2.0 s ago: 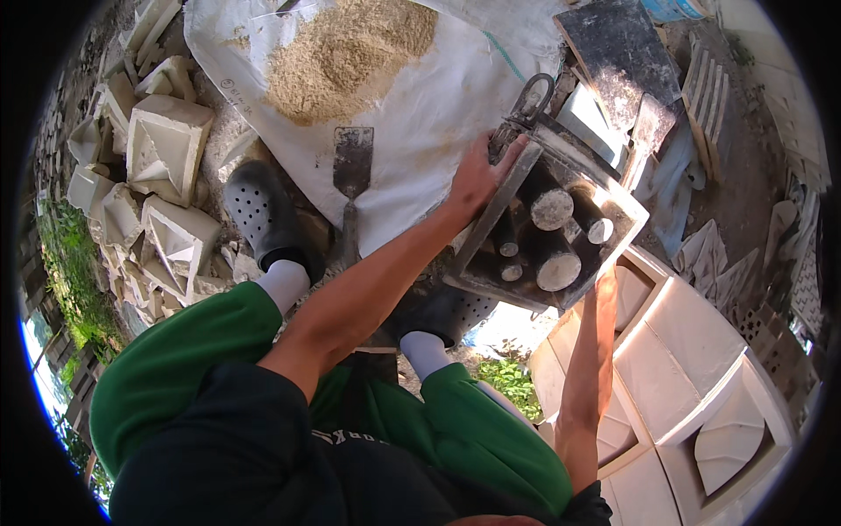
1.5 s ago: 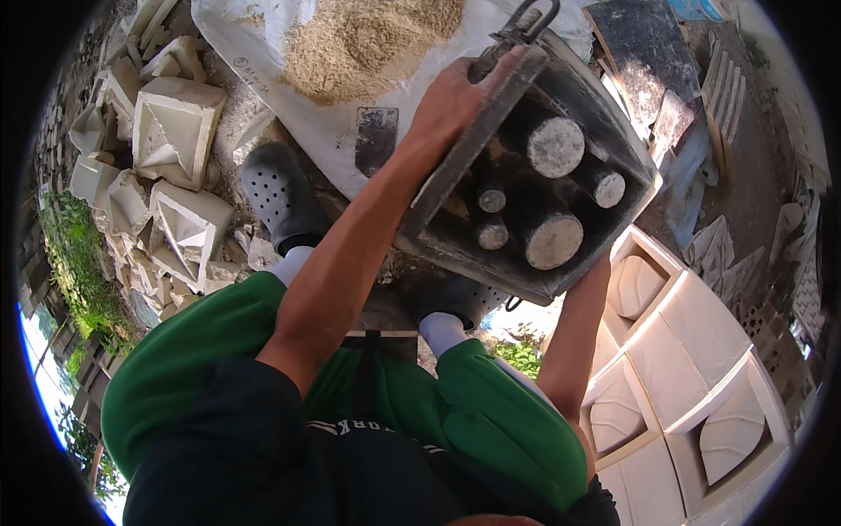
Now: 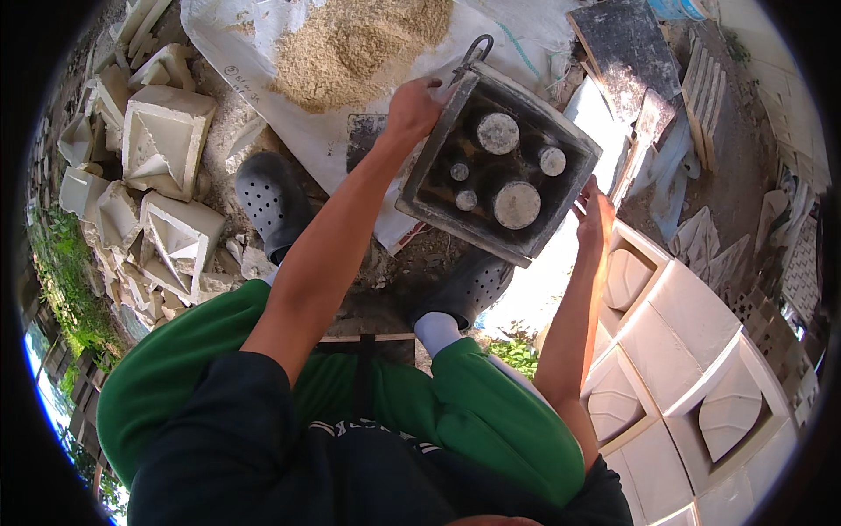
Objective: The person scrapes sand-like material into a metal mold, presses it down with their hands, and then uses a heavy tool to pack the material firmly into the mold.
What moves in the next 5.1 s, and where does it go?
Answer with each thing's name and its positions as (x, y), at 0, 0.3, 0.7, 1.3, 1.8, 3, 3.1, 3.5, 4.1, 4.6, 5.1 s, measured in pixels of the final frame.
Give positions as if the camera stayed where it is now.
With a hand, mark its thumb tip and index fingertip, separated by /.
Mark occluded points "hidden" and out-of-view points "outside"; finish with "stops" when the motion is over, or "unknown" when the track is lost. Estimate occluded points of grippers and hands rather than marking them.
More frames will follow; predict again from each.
square metal mold with cylindrical cores: (499, 164) (502, 160) (492, 159) (480, 139) (491, 130) (489, 129) (497, 136) (485, 123) (499, 126) (498, 138) (489, 140)
left hand: (452, 90)/(435, 86) (448, 89)/(448, 103) (456, 77)/(452, 101) (452, 54)/(434, 70) (434, 86)/(408, 81) (402, 121)/(372, 105) (383, 94)/(356, 70) unknown
right hand: (596, 181)/(582, 179) (578, 186)/(556, 186) (564, 182)/(540, 169) (563, 172)/(538, 159) (529, 184)/(528, 182) (493, 237)/(523, 212) (495, 238)/(526, 214) (493, 215)/(514, 199) (495, 216)/(526, 203) (495, 232)/(507, 233) (570, 226)/(587, 208)

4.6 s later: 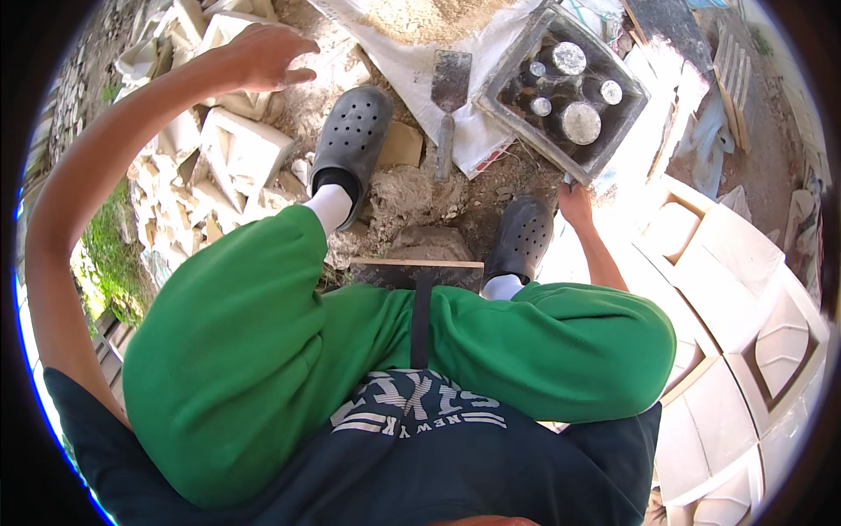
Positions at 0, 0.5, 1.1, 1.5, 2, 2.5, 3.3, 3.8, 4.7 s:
square metal mold with cylindrical cores: (564, 93) (557, 94) (558, 87) (560, 102) (542, 100) (555, 103) (551, 95) (557, 91) (548, 92)
left hand: (311, 71)/(312, 45) outside (525, 66)/(497, 61) (529, 52)/(502, 62) (509, 36)/(497, 55) (528, 46)/(503, 41) (529, 85)/(522, 67) (537, 91)/(541, 72) (522, 112)/(521, 109)
right hand: (558, 181)/(566, 187) (628, 174)/(640, 164) (597, 143)/(598, 159) (618, 133)/(600, 134) (606, 135)/(584, 127) (611, 130)/(590, 142) stops

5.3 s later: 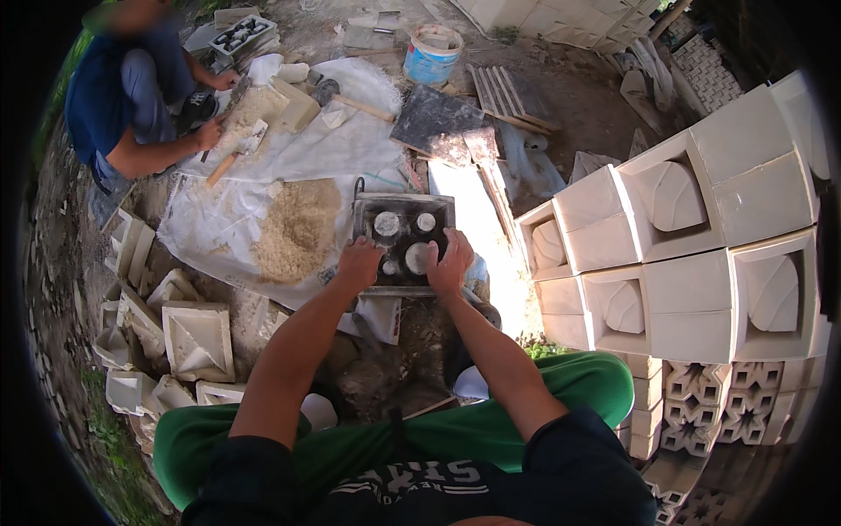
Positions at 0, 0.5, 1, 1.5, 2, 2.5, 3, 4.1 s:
right hand: (434, 245)/(445, 236) (392, 275)/(395, 264) (393, 273)/(396, 261) (397, 273)/(400, 262) (400, 271)/(401, 255) (400, 269)/(404, 255) (398, 270)/(405, 257) (393, 274)/(399, 250)

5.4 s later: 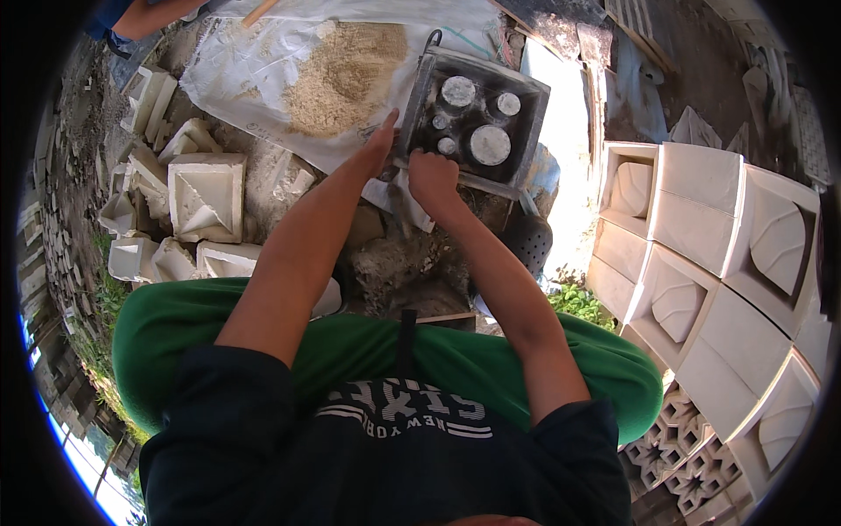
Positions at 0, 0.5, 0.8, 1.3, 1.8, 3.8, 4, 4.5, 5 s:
left hand: (391, 111)/(401, 134) (395, 117)/(402, 137) (403, 156)/(409, 142) (401, 165)/(409, 154) (400, 168)/(408, 150) (436, 129)/(432, 108) (433, 129)/(429, 109) (427, 132)/(426, 106) (456, 140)/(443, 91)
right hand: (412, 169)/(418, 166) (425, 164)/(423, 158) (425, 164)/(422, 158) (420, 162)/(417, 157) (423, 163)/(419, 155) (440, 152)/(450, 130) (438, 155)/(448, 131) (448, 142)/(463, 122) (471, 124)/(504, 96)

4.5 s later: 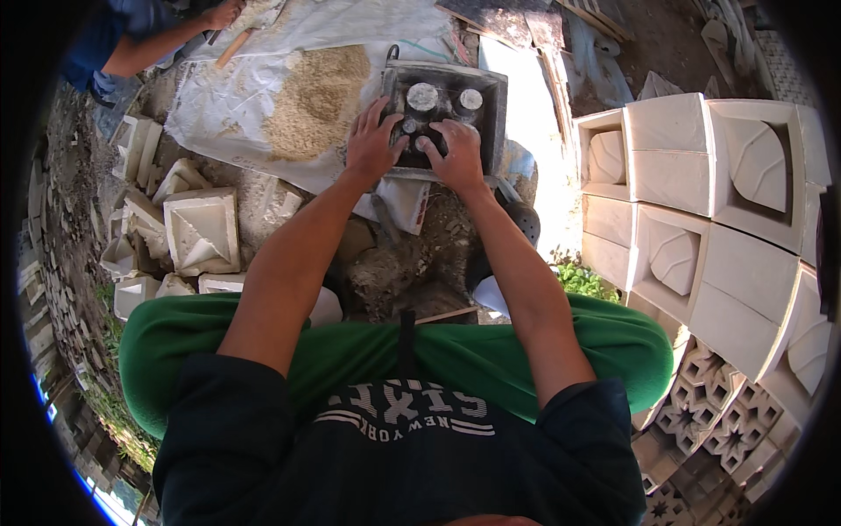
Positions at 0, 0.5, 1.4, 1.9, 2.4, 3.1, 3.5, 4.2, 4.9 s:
flat metal trowel with gray handle: (374, 196) (374, 196) (374, 196) (374, 196) (374, 196) (374, 196) (374, 184) (376, 186) (348, 172)
left hand: (405, 138)/(401, 115) (433, 142)/(414, 98) (432, 147)/(415, 97) (382, 94)/(381, 43) (259, 81)/(252, 71) (296, 135)/(279, 145) (315, 107)/(294, 91) (312, 126)/(308, 104) (324, 109)/(321, 92)
right hand: (426, 144)/(437, 123) (445, 125)/(472, 93) (444, 123)/(471, 93) unknown

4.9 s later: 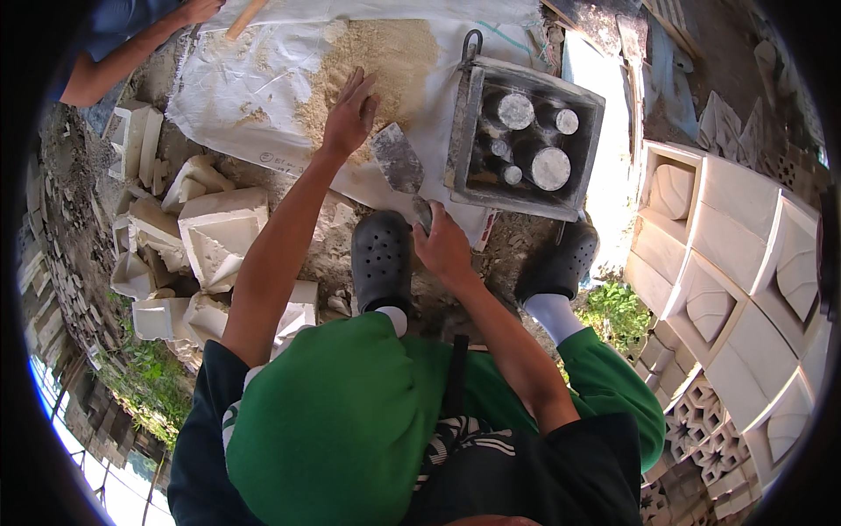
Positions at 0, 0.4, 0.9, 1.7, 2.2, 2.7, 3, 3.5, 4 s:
flat metal trowel with gray handle: (407, 178) (401, 164) (393, 149) (394, 146) (388, 147) (391, 150) (385, 153) (399, 152) (416, 148)
left hand: (376, 97)/(372, 75) (381, 106)/(379, 91) (390, 111)/(388, 93) (379, 116)/(370, 92) (388, 104)/(390, 95) (356, 91)/(356, 82) (386, 100)/(374, 88) (355, 104)/(354, 81) (328, 108)/(310, 102)
right hand: (417, 225)/(432, 204) (407, 201)/(424, 184) (393, 183)/(411, 169) (392, 177)/(409, 164) (389, 186)/(408, 169) (397, 189)/(415, 171) (392, 195)/(410, 174) (404, 194)/(421, 169) (418, 207)/(438, 178)

